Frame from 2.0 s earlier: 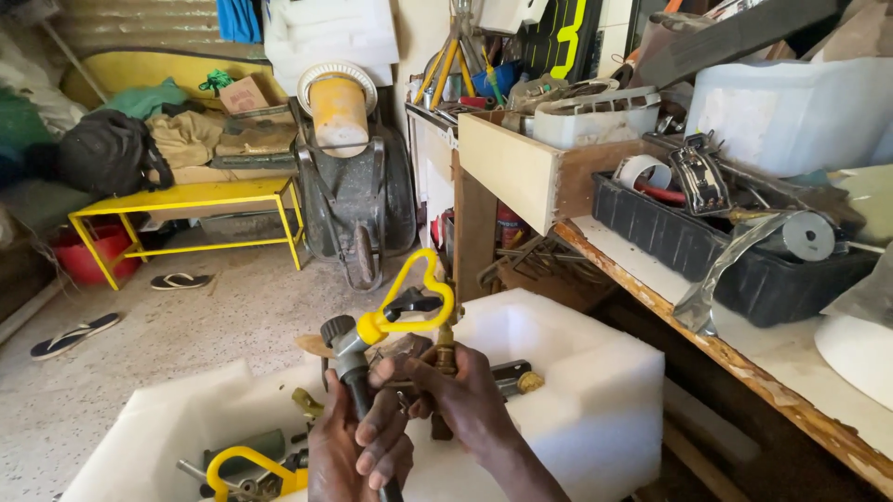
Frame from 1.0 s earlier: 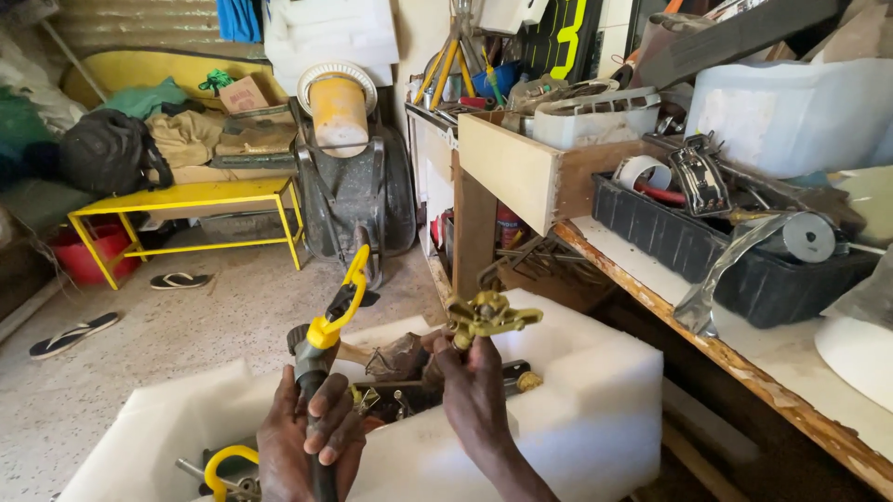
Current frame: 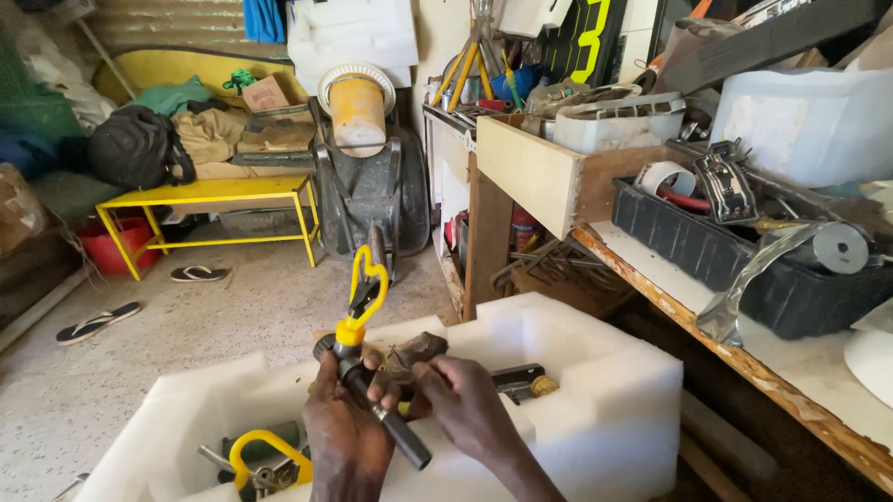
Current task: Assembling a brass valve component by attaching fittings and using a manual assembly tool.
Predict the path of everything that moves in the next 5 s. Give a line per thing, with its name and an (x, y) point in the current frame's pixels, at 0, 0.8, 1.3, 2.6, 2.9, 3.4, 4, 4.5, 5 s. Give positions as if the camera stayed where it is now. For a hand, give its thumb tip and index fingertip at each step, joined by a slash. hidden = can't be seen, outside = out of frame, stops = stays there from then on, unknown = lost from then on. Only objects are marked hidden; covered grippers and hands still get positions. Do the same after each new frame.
sprinkler head with yellow heart-shaped frame: (350, 330) (345, 372) (374, 359) (359, 349) (370, 384) (346, 357) (352, 358) (356, 385) (349, 380)
black pipe with metal band: (391, 421) (432, 388) (440, 423) (437, 323) (410, 320) (430, 338) (418, 361) (428, 355) (436, 319)
left hand: (327, 352)/(357, 343) (331, 361)/(352, 349) (349, 355)/(365, 351) (349, 373)/(390, 384) (391, 429)/(391, 417) (331, 369)/(367, 383) (353, 373)/(348, 377) (378, 346)/(425, 365) (372, 372)/(408, 415)
right hand: (412, 368)/(416, 395) (453, 391)/(447, 380) (458, 440)/(446, 427) (411, 264)/(396, 291) (338, 310)/(324, 334) (440, 257)/(416, 276) (452, 246)/(420, 270) (425, 233)/(398, 258) (394, 277)/(387, 297)

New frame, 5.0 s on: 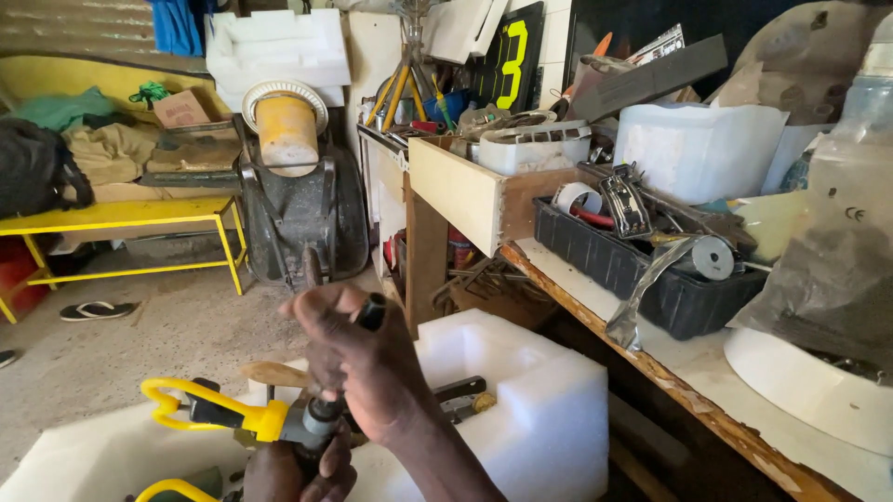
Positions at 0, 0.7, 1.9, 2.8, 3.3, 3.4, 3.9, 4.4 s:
sprinkler head with yellow heart-shaped frame: (268, 420) (268, 424) (259, 431) (288, 410) (292, 411) (290, 414) (286, 420) (281, 412)
black pipe with metal band: (352, 349) (332, 397) (333, 366) (366, 398) (360, 411) (366, 397) (359, 400) (366, 377)
left hand: (294, 408)/(335, 450) (303, 395)/(328, 417) (310, 408)/(320, 453) (339, 464)/(340, 481) (309, 395)/(346, 423) (303, 397)/(324, 421) (346, 465)/(356, 461) (314, 436)/(332, 418)
right hand: (304, 308)/(299, 328) (280, 302)/(262, 328) (299, 282)/(276, 312) (418, 269)/(380, 291) (387, 282)/(349, 304) (420, 267)/(380, 283) (402, 275)/(373, 303) (369, 331)/(365, 302)

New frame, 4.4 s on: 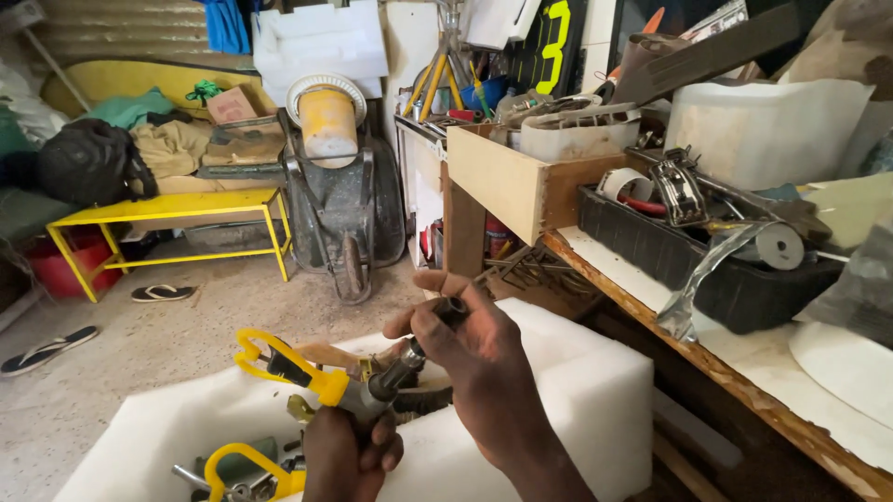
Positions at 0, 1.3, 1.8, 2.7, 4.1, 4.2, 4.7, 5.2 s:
sprinkler head with yellow heart-shaped frame: (331, 388) (338, 387) (357, 356) (344, 372) (342, 371) (338, 370) (344, 367) (350, 368)
black pipe with metal band: (413, 356) (421, 351) (411, 361) (387, 370) (423, 352) (424, 349) (399, 364) (408, 368)
left hand: (360, 412)/(376, 396) (357, 407)/(374, 391) (346, 371)/(382, 364) (315, 384)/(368, 394) (347, 369)/(381, 389) (347, 370)/(376, 397) (351, 366)/(383, 388) (355, 365)/(386, 387)
right hand: (417, 311)/(411, 285) (419, 321)/(430, 308) (417, 357)/(408, 337) (416, 254)/(384, 267) (431, 342)/(434, 327) (431, 331)/(437, 323) (391, 358)/(398, 343) (412, 365)/(407, 334)

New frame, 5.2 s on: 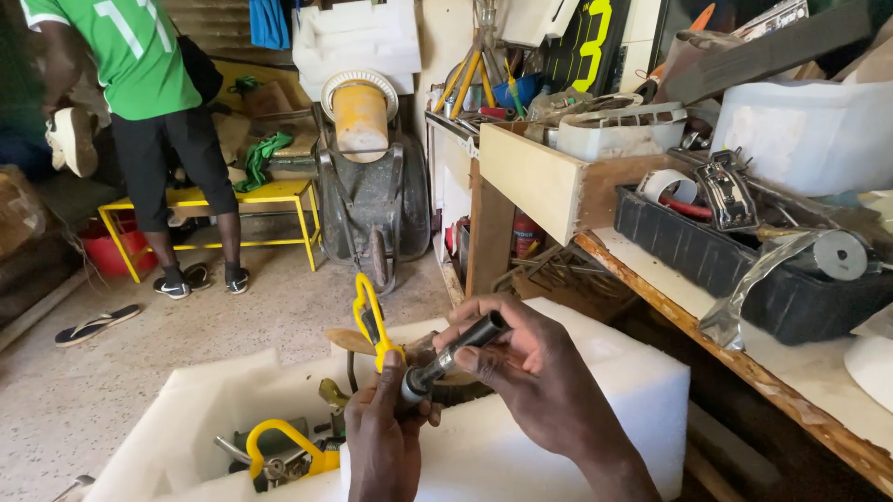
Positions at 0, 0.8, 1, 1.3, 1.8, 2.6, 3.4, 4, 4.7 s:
sprinkler head with yellow heart-shaped frame: (386, 356) (402, 354) (390, 354) (392, 358) (377, 364) (376, 380) (397, 369) (396, 369) (404, 343)
black pipe with metal band: (449, 357) (440, 346) (440, 351) (466, 354) (445, 367) (449, 366) (448, 378) (427, 362) (396, 373)
left hand: (391, 352)/(420, 376) (395, 355)/(408, 388) (388, 352)/(424, 362) (399, 360)/(427, 373) (391, 358)/(417, 375) (394, 361)/(405, 365) (419, 357)/(426, 383) (404, 368)/(410, 395) (409, 370)/(426, 376)
right hand: (454, 353)/(449, 324) (428, 349)/(425, 341) (431, 337)/(440, 329) (437, 339)/(432, 323) (465, 267)/(436, 286) (489, 265)/(459, 275) (464, 282)/(448, 287) (501, 316)/(411, 317) (422, 327)/(420, 368)

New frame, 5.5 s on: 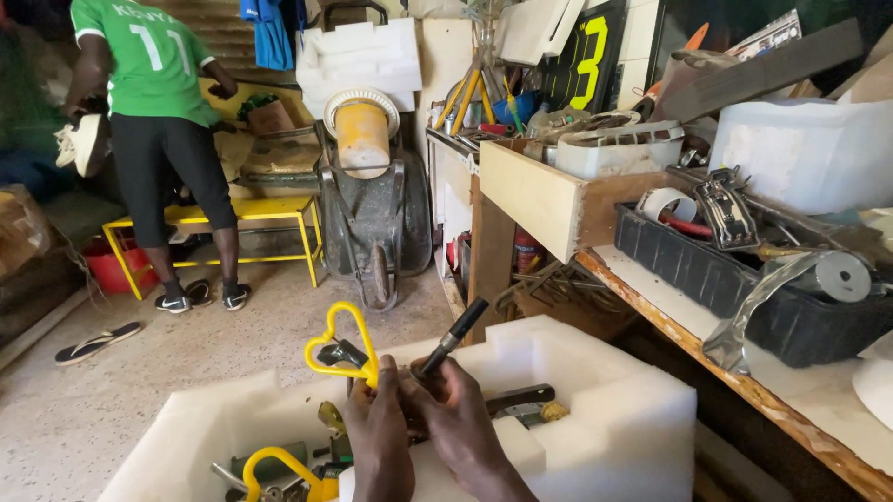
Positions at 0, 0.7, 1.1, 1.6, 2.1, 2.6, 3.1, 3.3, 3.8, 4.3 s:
sprinkler head with yellow heart-shaped frame: (373, 372) (395, 369) (400, 370) (420, 368) (428, 369) (432, 369) (420, 368) (425, 365) (423, 354) (429, 356)
black pipe with metal band: (451, 340) (467, 337) (469, 339) (474, 339) (474, 342) (488, 348) (477, 348) (481, 352) (488, 351) (480, 349)
left hand: (382, 361)/(397, 380) (349, 360)/(351, 347) (365, 351)/(361, 339) (403, 348)/(403, 332) (417, 351)/(421, 342) (435, 349)/(422, 345) (402, 332)/(405, 335) (410, 349)/(417, 331) (424, 406)/(410, 369) (418, 369)/(431, 395)
right hand: (401, 378)/(404, 372) (422, 369)/(425, 359) (422, 369)/(424, 362) (439, 366)/(429, 362) (441, 365)/(422, 362) (443, 367)/(437, 360) (436, 362)/(416, 364) (441, 358)/(416, 356) (442, 354)/(433, 361) (451, 352)/(426, 360)

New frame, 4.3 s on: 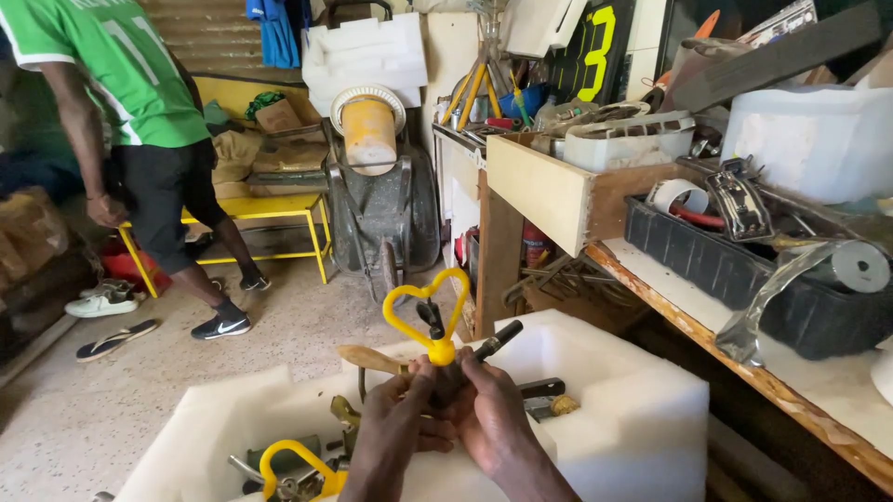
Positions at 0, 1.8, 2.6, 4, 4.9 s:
sprinkler head with yellow heart-shaped frame: (441, 351) (372, 433) (382, 382) (359, 379) (369, 377)
black pipe with metal band: (491, 344) (408, 381) (397, 346) (389, 317) (396, 313)
hacksaw blade: hidden hidden hidden (465, 279) (499, 258)
left hand: (430, 365)/(444, 390) (385, 444)/(403, 446) (397, 398)/(409, 402) (381, 395)/(393, 379) (416, 408)/(408, 393)
right hand: (463, 347)/(438, 356) (564, 404)/(577, 421) (528, 425)/(531, 422) (415, 351)/(414, 365) (417, 354)/(426, 371)

